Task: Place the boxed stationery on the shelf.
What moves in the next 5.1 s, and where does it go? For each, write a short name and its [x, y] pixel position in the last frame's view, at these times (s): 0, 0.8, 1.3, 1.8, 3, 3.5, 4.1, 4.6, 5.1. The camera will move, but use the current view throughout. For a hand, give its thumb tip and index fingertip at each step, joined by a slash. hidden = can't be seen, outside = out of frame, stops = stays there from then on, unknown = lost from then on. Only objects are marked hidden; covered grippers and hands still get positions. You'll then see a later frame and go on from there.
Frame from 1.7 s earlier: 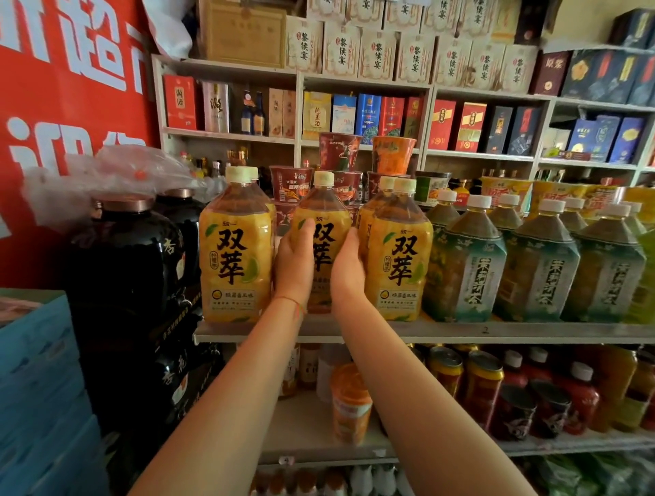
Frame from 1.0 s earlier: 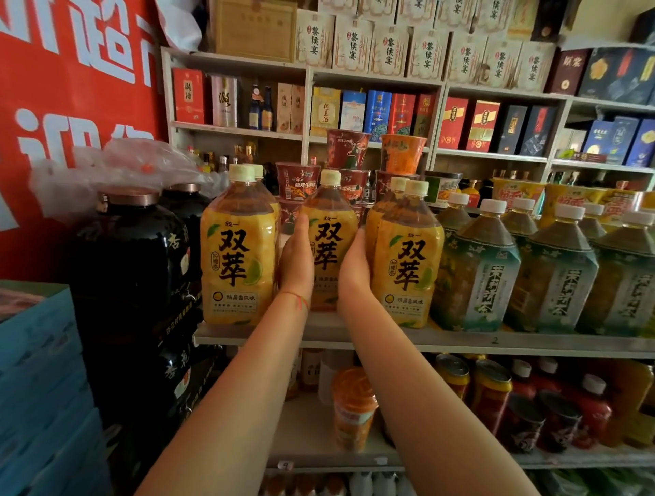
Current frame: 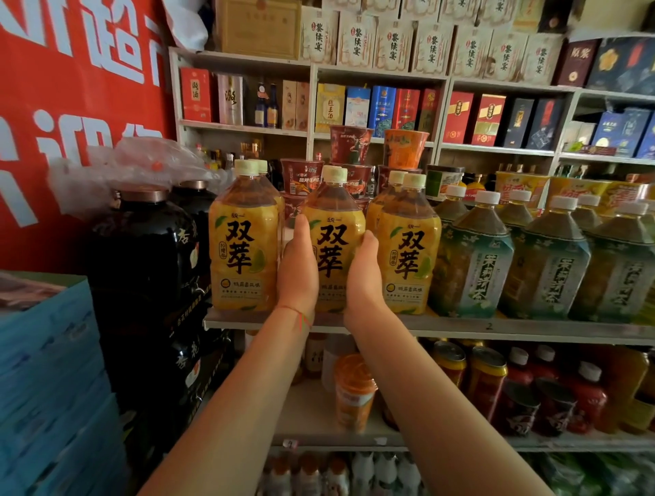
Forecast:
yellow-label tea bottles: [332, 248] [328, 250] [317, 247] stops
yellow-label tea bottles: [408, 253] [408, 253] [408, 253] [408, 253] [400, 250] [402, 253] [375, 252] stops
left hand: [302, 212]/[334, 226] [222, 208]/[248, 228] [231, 211]/[264, 230] [355, 215]/[365, 222] [372, 213]/[396, 230] [392, 218]/[404, 232] [332, 197]/[327, 185] [306, 193]/[305, 178] [232, 222]/[257, 238]
right hand: [362, 230]/[341, 241] [363, 226]/[339, 235] [353, 223]/[326, 232] [404, 239]/[412, 214] [436, 226]/[397, 247] [430, 233]/[392, 244] [411, 231]/[377, 237] [411, 230]/[379, 238] [406, 229]/[376, 241]

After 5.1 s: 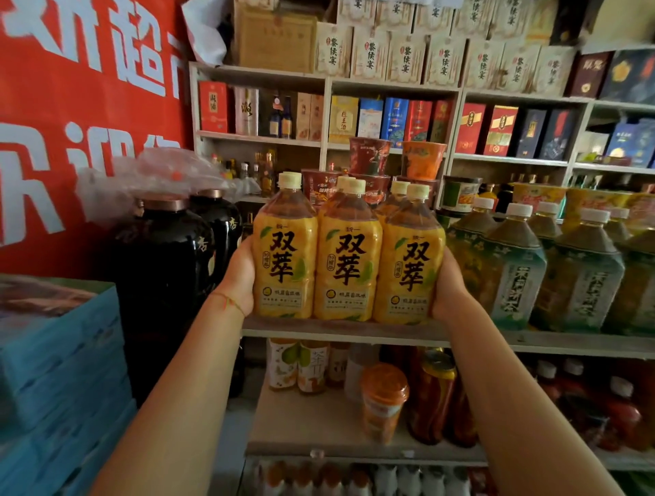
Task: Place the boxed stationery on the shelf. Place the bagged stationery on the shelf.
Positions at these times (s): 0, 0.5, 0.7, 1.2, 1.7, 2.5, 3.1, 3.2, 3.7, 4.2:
yellow-label tea bottles: [285, 256] [279, 256] [280, 256] [265, 257] stops
dark green jasmine tea bottles: [504, 274] [504, 274] [504, 274] [504, 274] [504, 274] [511, 275] [493, 276] [485, 276] stops
left hand: [264, 233]/[290, 249] [255, 232]/[281, 246] [259, 232]/[283, 247] [240, 241]/[257, 244] [513, 240]/[479, 214] [535, 234]/[477, 227] [514, 223]/[500, 207] [506, 222]/[495, 215] [509, 216]/[513, 203] [599, 230]/[575, 202]
right hand: [434, 241]/[404, 252] [430, 241]/[400, 250] [429, 241]/[400, 251] [435, 252]/[416, 256] [544, 246]/[523, 241] [532, 240]/[484, 257] [498, 234]/[463, 254] [491, 237]/[457, 256] [498, 226]/[475, 229] [616, 216]/[579, 219]

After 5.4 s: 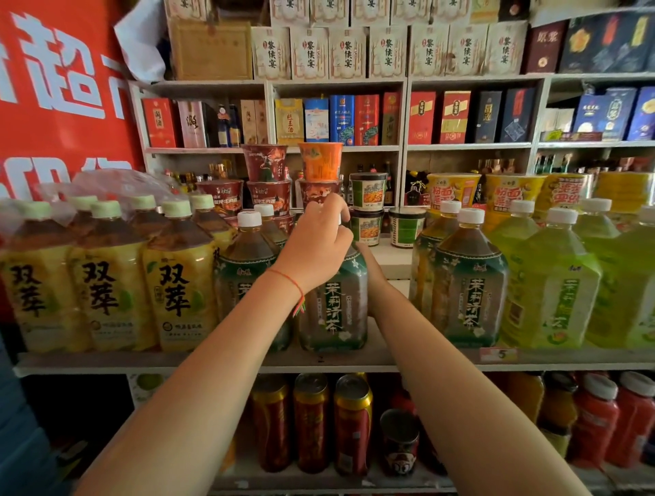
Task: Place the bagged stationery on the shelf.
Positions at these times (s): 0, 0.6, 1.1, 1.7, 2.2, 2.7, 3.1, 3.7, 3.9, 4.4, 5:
dark green jasmine tea bottles: [466, 284] [466, 284] [459, 287] [439, 283] [418, 289] [405, 297] [391, 288] stops
lime green tea bottles: [551, 284] [551, 284] [551, 284] [551, 284] [551, 284] [551, 284] [551, 284] [539, 284] [528, 285] [481, 291] [478, 306]
left hand: [342, 223]/[346, 218] [340, 228]/[346, 213] [449, 246]/[451, 253] [421, 243]/[439, 255] [415, 243]/[402, 222] [423, 263]/[404, 237] [493, 268]/[491, 259] [539, 243]/[519, 240] [536, 236]/[497, 215] [510, 240]/[504, 215] [487, 241]/[485, 220]
right hand: [350, 247]/[337, 254] [362, 240]/[342, 246] [500, 248]/[486, 240] [479, 245]/[446, 263] [439, 254]/[402, 271] [422, 259]/[395, 263] [558, 242]/[550, 216] [558, 250]/[514, 265] [539, 245]/[509, 260] [486, 246]/[461, 260] [488, 257]/[461, 266]

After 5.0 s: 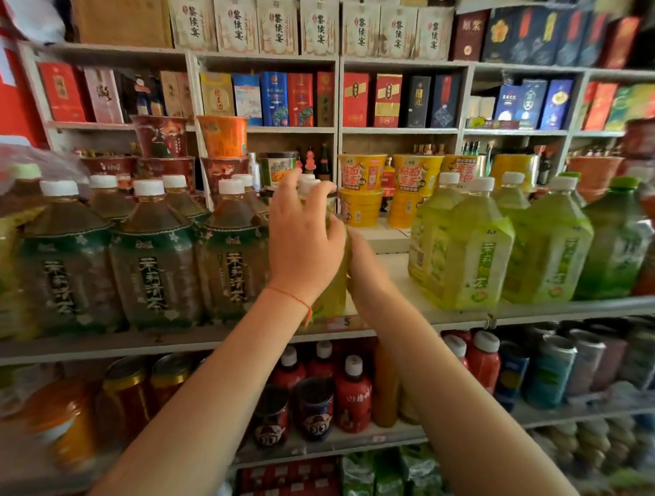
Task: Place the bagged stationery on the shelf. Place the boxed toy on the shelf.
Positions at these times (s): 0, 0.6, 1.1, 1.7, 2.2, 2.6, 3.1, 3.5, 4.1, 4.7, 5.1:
lime green tea bottles: [325, 276] [307, 259] stops
lime green tea bottles: [473, 250] [473, 253] [456, 251] [392, 256] [381, 257] [371, 256] stops
lime green tea bottles: [550, 246] [550, 246] [550, 246] [550, 246] [550, 246] [550, 246] [546, 242] [517, 252] [484, 254] [439, 258] [438, 261]
left hand: [329, 211]/[329, 190] [487, 219]/[459, 209] [479, 217]/[440, 213] [412, 228]/[383, 200] [395, 246]/[388, 211] [446, 241]/[442, 225] [574, 246]/[541, 201] [557, 218]/[507, 199] [520, 210]/[498, 203] [494, 205]/[462, 181] [477, 216]/[449, 207]
right hand: [342, 228]/[323, 239] [512, 217]/[478, 228] [494, 216]/[443, 231] [419, 225]/[379, 239] [408, 221]/[373, 235] [458, 224]/[441, 212] [591, 214]/[587, 188] [572, 222]/[531, 227] [527, 209]/[475, 221] [461, 218]/[428, 229] [466, 219]/[429, 231]

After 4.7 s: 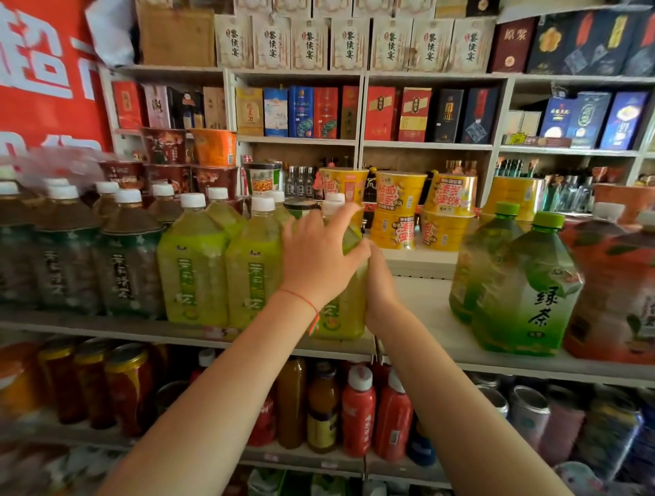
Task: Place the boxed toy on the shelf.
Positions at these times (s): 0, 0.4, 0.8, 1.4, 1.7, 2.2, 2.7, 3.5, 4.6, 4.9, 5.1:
lime green tea bottles: [338, 281] [336, 284] [315, 276] stops
green-capped green tea bottles: [528, 289] [528, 289] [528, 289] [530, 288] [515, 286] [435, 283] [411, 284] [402, 283] stops
pink passion fruit tea bottles: [619, 297] [619, 297] [619, 297] [619, 297] [619, 297] [619, 297] [619, 297] [619, 297] [634, 295] [619, 293] [594, 290]
left hand: [369, 231]/[356, 203] [359, 241]/[346, 229] [389, 245]/[384, 220] [548, 259]/[516, 239] [535, 248]/[507, 237] [456, 238]/[427, 233] [437, 244]/[420, 224] [432, 251]/[414, 221] outside/[631, 227] [652, 267]/[617, 225] [628, 261]/[589, 226]
right hand: [366, 242]/[341, 250] [361, 243]/[340, 252] [401, 246]/[389, 234] [561, 255]/[516, 264] [534, 250]/[494, 263] [460, 249]/[423, 260] [434, 248]/[401, 260] [428, 247]/[395, 257] outside/[610, 259] outside/[594, 260] [628, 251]/[577, 261]

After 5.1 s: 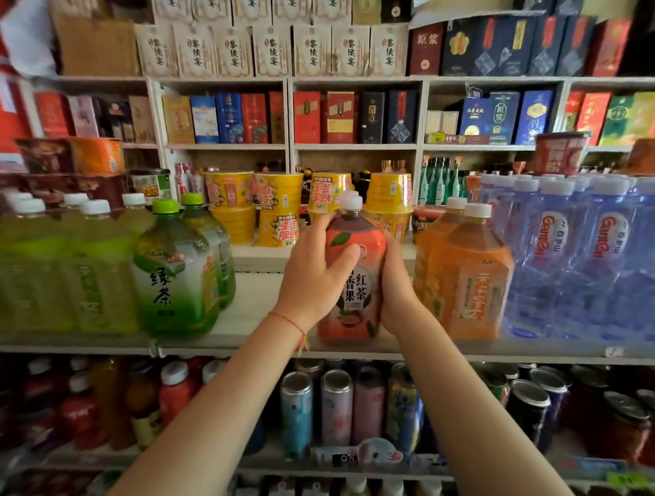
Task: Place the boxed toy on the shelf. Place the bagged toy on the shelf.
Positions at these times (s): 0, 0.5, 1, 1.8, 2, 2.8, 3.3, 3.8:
pink passion fruit tea bottles: [351, 272] [264, 273] [236, 273] stops
orange tea bottles: [468, 277] [468, 277] [468, 277] [464, 281] [462, 280] [356, 278] [311, 280] [312, 280]
left hand: [357, 242]/[341, 213] [261, 230]/[252, 192] [256, 237]/[256, 221] [454, 243]/[451, 229] [454, 239]/[454, 230] [355, 246]/[338, 231] [325, 245]/[321, 223] [336, 240]/[321, 225]
right hand: [387, 235]/[346, 246] [303, 233]/[268, 247] [278, 242]/[264, 239] [508, 248]/[463, 265] [504, 245]/[458, 262] [390, 249]/[355, 265] [340, 242]/[309, 252] [330, 232]/[315, 239]

